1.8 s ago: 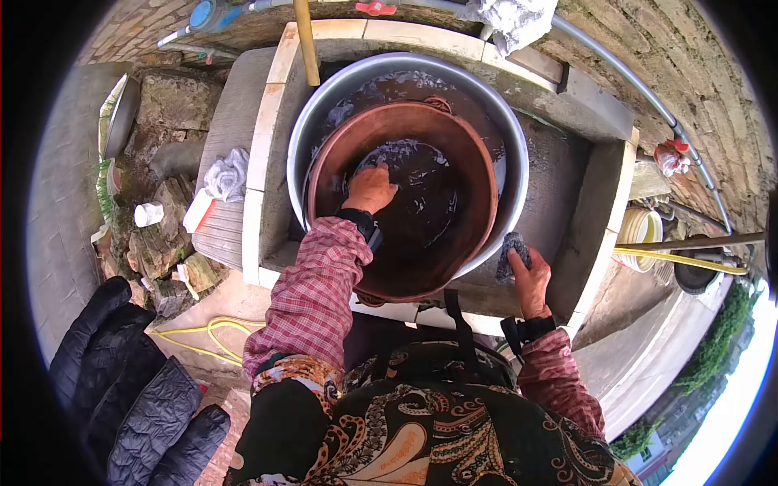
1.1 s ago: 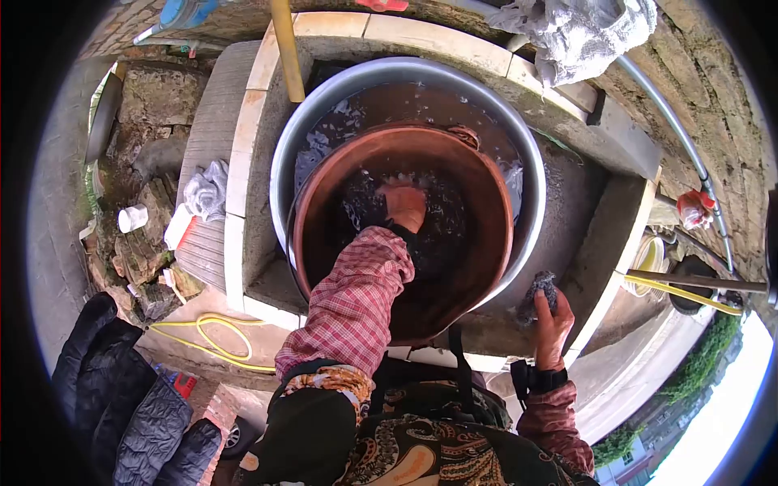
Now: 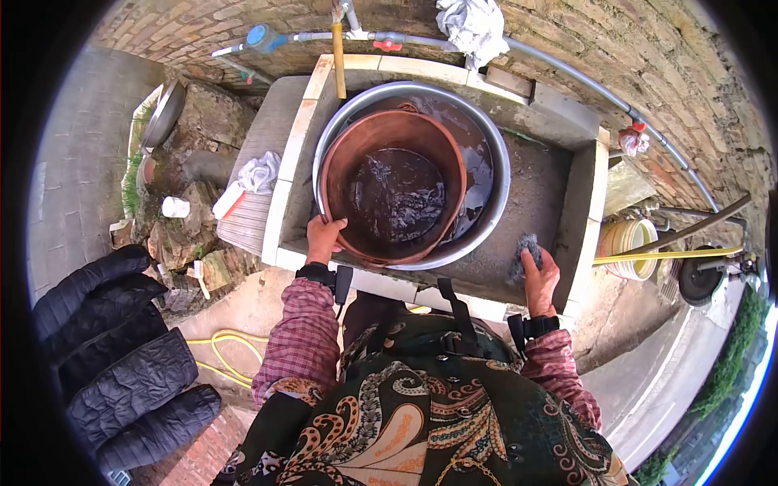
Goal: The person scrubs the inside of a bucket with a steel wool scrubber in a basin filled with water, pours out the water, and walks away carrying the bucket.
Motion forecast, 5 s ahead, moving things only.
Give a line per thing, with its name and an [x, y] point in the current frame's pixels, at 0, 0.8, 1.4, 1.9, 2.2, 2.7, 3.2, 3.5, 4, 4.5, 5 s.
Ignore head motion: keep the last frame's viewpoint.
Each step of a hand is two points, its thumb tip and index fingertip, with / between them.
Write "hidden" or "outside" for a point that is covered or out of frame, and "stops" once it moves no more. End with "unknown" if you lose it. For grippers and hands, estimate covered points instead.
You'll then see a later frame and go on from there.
brown plastic bucket: [393, 187] [401, 162] [404, 165] [402, 179] [391, 180] [395, 168] [405, 177] [417, 179] [415, 220] [337, 249] [309, 244]
steel wool scrubber: [526, 255] [535, 274] [534, 269] [529, 273] [503, 242] [461, 197] hidden hidden hidden hidden hidden
left hand: [346, 218]/[338, 221] [444, 172]/[428, 167] [436, 190]/[430, 182] [399, 201]/[389, 195] [424, 218]/[413, 213] [439, 219]/[433, 205] [347, 154]/[330, 149] [361, 157]/[350, 169] [401, 207]/[375, 222] [276, 281]/[282, 303] [250, 262]/[258, 268]
right hand: [525, 251]/[528, 247] [534, 270]/[537, 269] [533, 264]/[538, 263] [528, 268]/[530, 267] [505, 239]/[500, 238] [449, 175]/[447, 182] [452, 165]/[449, 165] [466, 179]/[464, 179] [504, 215]/[490, 213] [379, 232]/[377, 222] [326, 245]/[329, 226]

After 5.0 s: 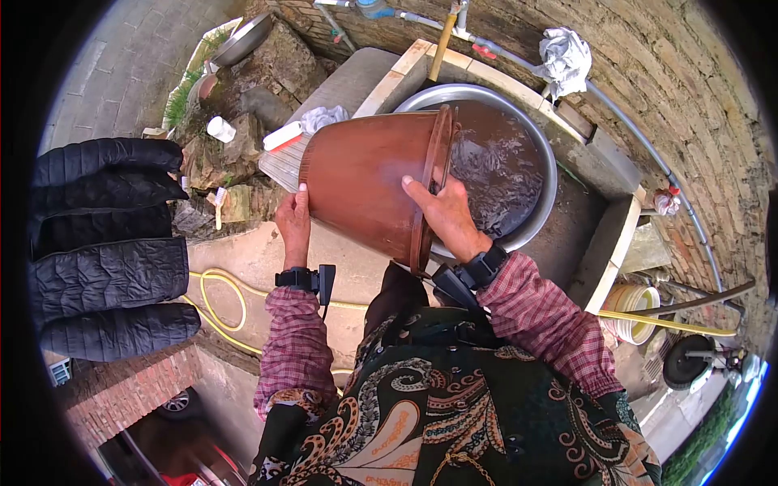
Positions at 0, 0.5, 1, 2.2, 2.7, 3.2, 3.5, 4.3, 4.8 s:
brown plastic bucket: [377, 185] [369, 162] [374, 164] [363, 165] [361, 162] [360, 167] [358, 165] [336, 161] [334, 155]
steel wool scrubber: hidden [379, 166] [353, 191] [407, 202] [404, 190] [379, 185] [379, 185] [379, 185] [384, 192]
left hand: [302, 187]/[305, 198] [304, 166]/[292, 164] [334, 169]/[333, 146] [314, 162]/[312, 134] [314, 153]/[311, 131] [314, 156]/[311, 133] [313, 153]/[307, 131] [313, 162]/[303, 136] [326, 180]/[321, 154]
right hand: [409, 180]/[412, 169] [351, 166]/[365, 159] [348, 176]/[350, 163] [414, 207]/[410, 191] [411, 193]/[414, 179] [407, 203]/[409, 197] [423, 207]/[423, 192] [405, 199]/[413, 187] [384, 191]/[391, 185]

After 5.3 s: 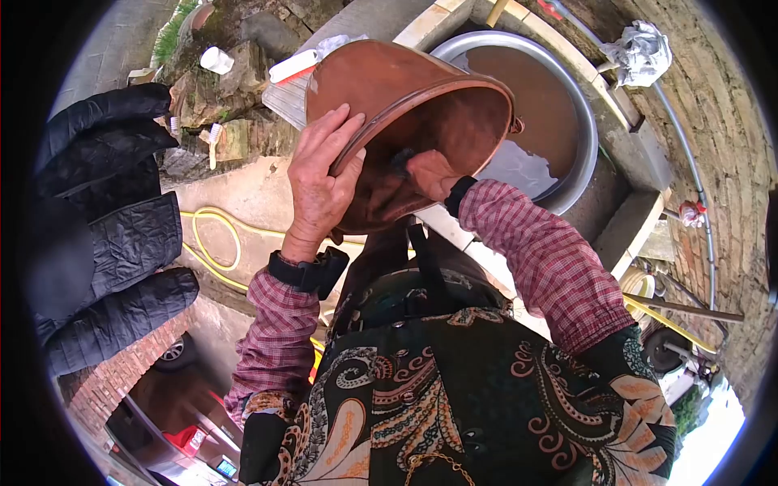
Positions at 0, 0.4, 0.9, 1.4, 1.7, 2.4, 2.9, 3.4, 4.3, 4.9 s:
brown plastic bucket: [404, 131] [381, 118] [382, 112] [406, 122] [412, 120] [421, 127] [452, 125] [478, 121] [408, 125] [387, 113]
steel wool scrubber: [402, 162] hidden hidden hidden hidden [438, 137] [437, 164] [404, 165] [339, 169] hidden
left hand: [358, 153]/[360, 119] [381, 171]/[381, 136] [389, 171]/[388, 133] [396, 172]/[395, 134] [402, 172]/[400, 134] [411, 183]/[407, 134] [451, 169]/[493, 127] [456, 143]/[498, 120] [371, 91]/[391, 56] [370, 101]/[383, 68]
right hand: [415, 177]/[416, 172] [395, 183]/[400, 173] [388, 194]/[389, 186] [394, 188]/[392, 181] [401, 189]/[404, 184] [432, 136]/[441, 137] [438, 141]/[442, 135] [396, 182]/[404, 159] [342, 181]/[344, 168] [374, 182]/[377, 174]

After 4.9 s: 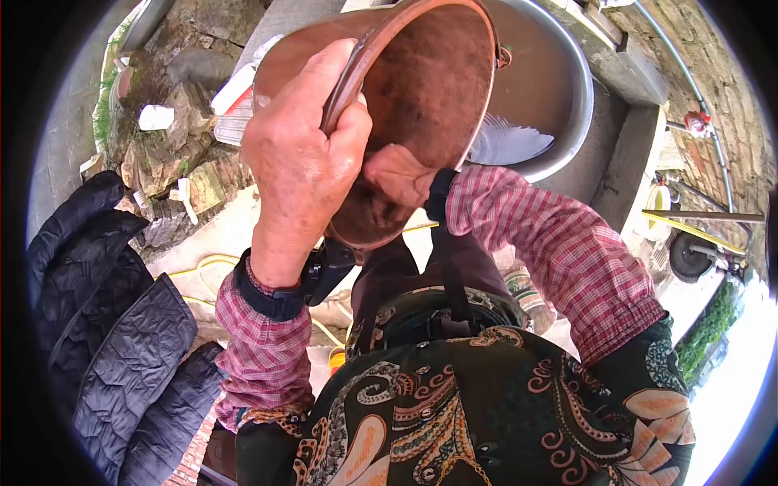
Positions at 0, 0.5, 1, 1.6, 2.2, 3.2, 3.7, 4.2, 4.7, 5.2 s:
brown plastic bucket: [379, 109] [364, 110] [369, 107] [364, 78] [368, 63] [350, 105] [374, 135] [382, 131] [395, 130] [394, 138]
steel wool scrubber: hidden hidden [363, 185] [326, 178] [317, 182] [423, 92] [405, 159] [425, 151] [435, 143] [445, 135]
left hand: [348, 100]/[351, 49] [328, 77]/[322, 27] [340, 78]/[335, 33] [319, 63]/[314, 25] [325, 61]/[316, 25] [320, 62]/[307, 28] [354, 117]/[338, 50] [405, 170]/[416, 105] [413, 163]/[421, 104] [419, 168]/[425, 110]
right hand: [373, 185]/[372, 174] [389, 141]/[405, 122] [348, 165]/[340, 159] [297, 146]/[286, 137] [303, 155]/[302, 155] [436, 109]/[432, 107] [420, 181]/[415, 171] [440, 160]/[426, 149] [383, 188]/[371, 173] [450, 140]/[450, 126]

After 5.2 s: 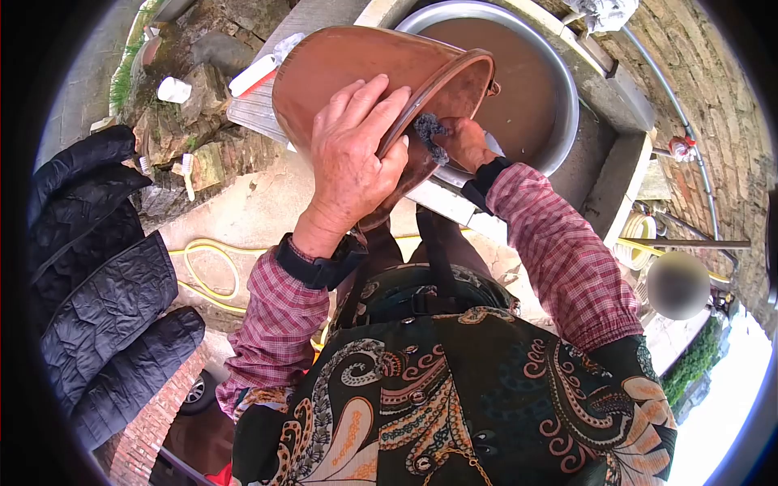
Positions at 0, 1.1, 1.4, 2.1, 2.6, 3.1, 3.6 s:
brown plastic bucket: [377, 112] [385, 113] [394, 109] stops
steel wool scrubber: [430, 135] [407, 172] [403, 172] [405, 159] [395, 188] [392, 195] [390, 196]
right hand: [434, 139]/[436, 128] [400, 164]/[401, 148] [393, 159]/[388, 138] [395, 143]/[399, 131] [394, 199]/[387, 170] [380, 173]/[373, 152] [387, 196]/[371, 167]

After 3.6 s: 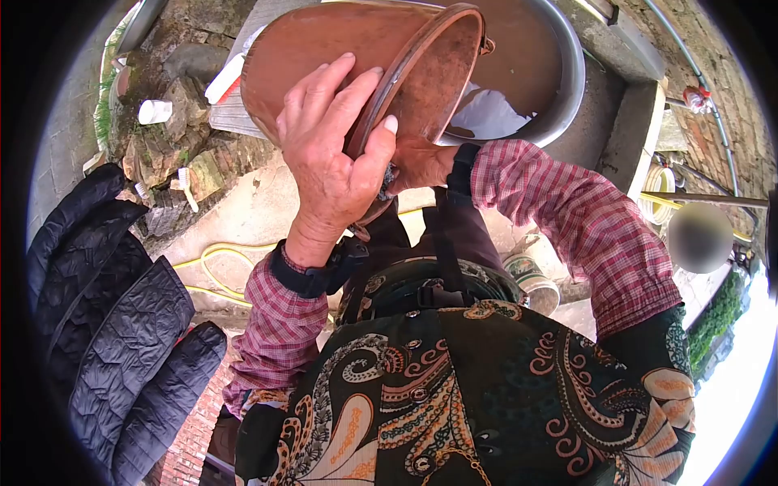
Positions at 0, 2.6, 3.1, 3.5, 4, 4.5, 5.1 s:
brown plastic bucket: [361, 92] hidden [359, 79] [360, 75] [365, 79] [390, 99] [389, 104]
steel wool scrubber: [388, 180] hidden hidden hidden [357, 177] [402, 156] [427, 141]

